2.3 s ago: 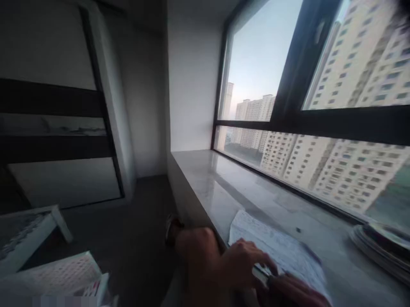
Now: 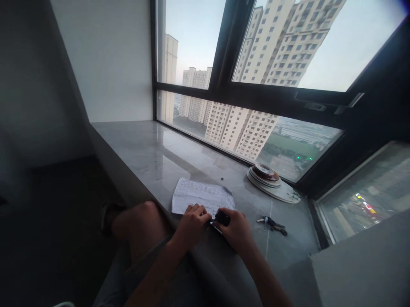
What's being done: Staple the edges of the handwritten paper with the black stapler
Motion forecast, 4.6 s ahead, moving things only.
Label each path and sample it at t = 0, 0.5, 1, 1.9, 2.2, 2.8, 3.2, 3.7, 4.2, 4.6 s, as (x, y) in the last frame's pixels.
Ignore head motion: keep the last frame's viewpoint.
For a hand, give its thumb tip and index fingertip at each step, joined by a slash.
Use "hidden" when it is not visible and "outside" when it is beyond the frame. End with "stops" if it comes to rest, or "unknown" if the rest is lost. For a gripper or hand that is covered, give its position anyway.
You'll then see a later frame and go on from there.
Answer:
handwritten paper: (202, 198) (197, 200) (194, 198) (191, 196) (191, 196) (191, 196) (191, 195) (193, 198) (190, 197) (190, 197)
black stapler: (221, 221) (221, 220) (228, 230) (227, 219) (226, 220) (219, 222) (216, 222) (213, 224) (223, 225) (239, 225)
left hand: (207, 219)/(210, 221) (209, 222)/(212, 223) (196, 216)/(204, 216) (211, 227)/(212, 226) (209, 225)/(210, 227) (210, 225)/(210, 230) (210, 226)/(211, 232) (209, 229)/(210, 233) (207, 225)/(207, 230) (209, 229)/(212, 231)
right hand: (217, 222)/(216, 215) (217, 217)/(217, 211) (230, 235)/(225, 229) (227, 223)/(226, 218) (226, 226)/(225, 223) (221, 228)/(217, 222) (221, 229)/(216, 221) (218, 232)/(214, 216) (242, 238)/(229, 222) (253, 234)/(246, 225)

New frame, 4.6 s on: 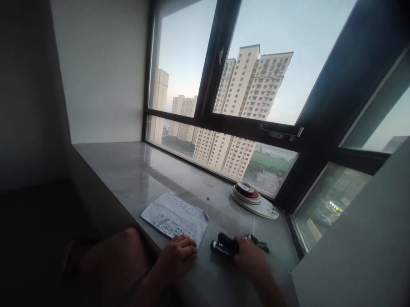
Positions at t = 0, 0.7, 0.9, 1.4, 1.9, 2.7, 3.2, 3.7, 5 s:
handwritten paper: (176, 219) (183, 217) (185, 219) (184, 217) (188, 218) stops
black stapler: (225, 246) (217, 248) (219, 250) (215, 247) (210, 253) (229, 242) hidden hidden (216, 261)
left hand: (194, 254)/(198, 256) (189, 243)/(184, 256) (186, 244)/(187, 246) (178, 245)/(189, 228) (191, 236)/(193, 230) (201, 207)/(200, 205) (211, 197)/(209, 195) (198, 196)/(202, 195) (196, 239)/(200, 233)
right hand: (238, 254)/(231, 246) (236, 255)/(227, 240) (234, 256)/(226, 241) (226, 252)/(222, 242) (215, 257)/(211, 247) (237, 253)/(228, 239) unknown

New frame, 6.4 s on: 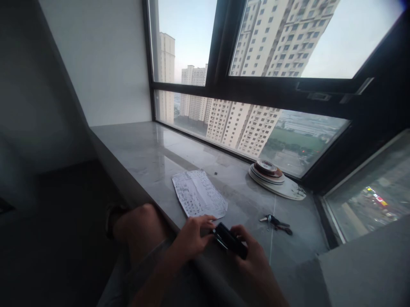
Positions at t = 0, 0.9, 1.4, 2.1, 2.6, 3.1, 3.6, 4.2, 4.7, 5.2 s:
handwritten paper: (199, 194) (200, 204) (198, 206) (201, 206) (201, 207) (200, 207) (201, 207) (200, 209) (195, 198) (200, 199)
black stapler: (229, 240) (239, 227) (236, 216) (228, 214) (226, 213) (224, 214) (224, 214) (224, 214) (240, 229) (238, 237)
left hand: (213, 236)/(218, 219) (208, 223)/(211, 217) (223, 238)/(224, 227) (221, 248)/(231, 236) (223, 250)/(231, 237) (223, 251)/(230, 239) (223, 250)/(229, 241) (223, 248)/(229, 241) (193, 233)/(203, 229) (215, 213)/(220, 213)
right hand: (233, 251)/(230, 234) (250, 238)/(240, 221) (229, 217)/(230, 215) (232, 208)/(229, 205) (230, 207)/(229, 210) (229, 208)/(228, 209) (229, 208)/(228, 211) (223, 206)/(224, 207) (255, 247)/(242, 221) (247, 243)/(238, 231)

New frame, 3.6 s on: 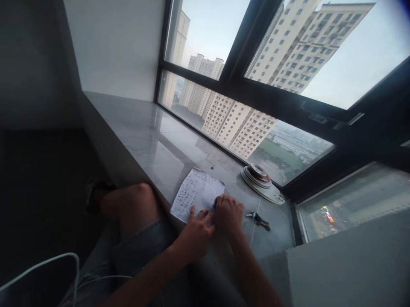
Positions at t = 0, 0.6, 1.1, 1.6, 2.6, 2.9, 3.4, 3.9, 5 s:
handwritten paper: (198, 195) (197, 196) (194, 186) (200, 187) stops
black stapler: (217, 205) (216, 205) (228, 220) (227, 226) (230, 222) (234, 225) (232, 229) (230, 233) (224, 235)
small strip of staples: (212, 168) (212, 168) (212, 168) (212, 168) (212, 168) (212, 168) (212, 168) (220, 165) (213, 215)
left hand: (213, 235)/(219, 228) (213, 233)/(218, 228) (187, 216)/(197, 215) (211, 202)/(214, 203) (208, 204)/(212, 203) (208, 175)/(209, 179) (212, 164)/(208, 162) (222, 168)/(221, 168) (211, 222)/(216, 213)
right hand: (222, 200)/(220, 203) (218, 198)/(218, 199) (239, 236)/(231, 213) (235, 232)/(226, 221) (239, 239)/(227, 222) (245, 245)/(241, 223) unknown

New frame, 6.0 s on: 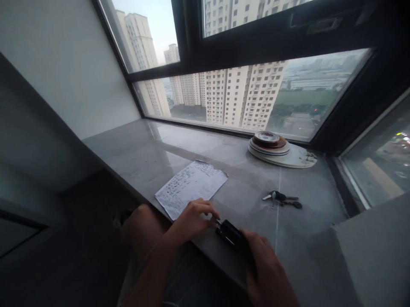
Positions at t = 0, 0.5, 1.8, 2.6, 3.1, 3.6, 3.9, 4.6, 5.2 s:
handwritten paper: (192, 188) (192, 188) (192, 188) (192, 188) (192, 188) (190, 188) (189, 190) (187, 198) (185, 202)
black stapler: (236, 239) (236, 241) (235, 241) (235, 241) (233, 241) (227, 241) (222, 238) (210, 223) (209, 216)
left hand: (217, 225)/(221, 221) (221, 228)/(222, 225) (214, 225)/(220, 216) (212, 225)/(216, 217) (218, 242)/(221, 223) (195, 213)/(197, 205) (195, 214)/(197, 213) (195, 225)/(199, 221) (199, 232)/(200, 229)
right hand: (252, 265)/(236, 233) (252, 263)/(236, 233) (252, 264)/(236, 233) (251, 259)/(237, 234) (244, 253)/(234, 232) (234, 248)/(230, 223) (232, 245)/(222, 223) (215, 226)/(209, 207) (214, 222)/(206, 201)

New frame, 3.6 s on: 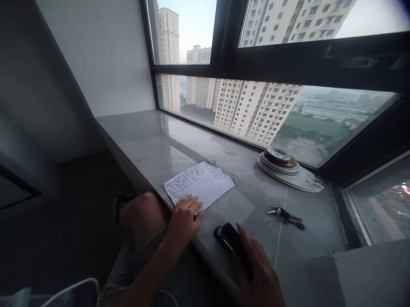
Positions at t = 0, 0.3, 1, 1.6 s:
handwritten paper: (200, 186) (199, 187) (198, 194) (197, 197)
black stapler: (233, 244) (228, 240) (217, 223) (217, 216)
left hand: (201, 211)/(204, 203) (200, 212)/(203, 211) (201, 221)/(205, 219) (204, 229)/(206, 227)
right hand: (238, 252)/(238, 227) (236, 248)/(230, 226) (222, 227)/(219, 207) (221, 223)/(216, 202)

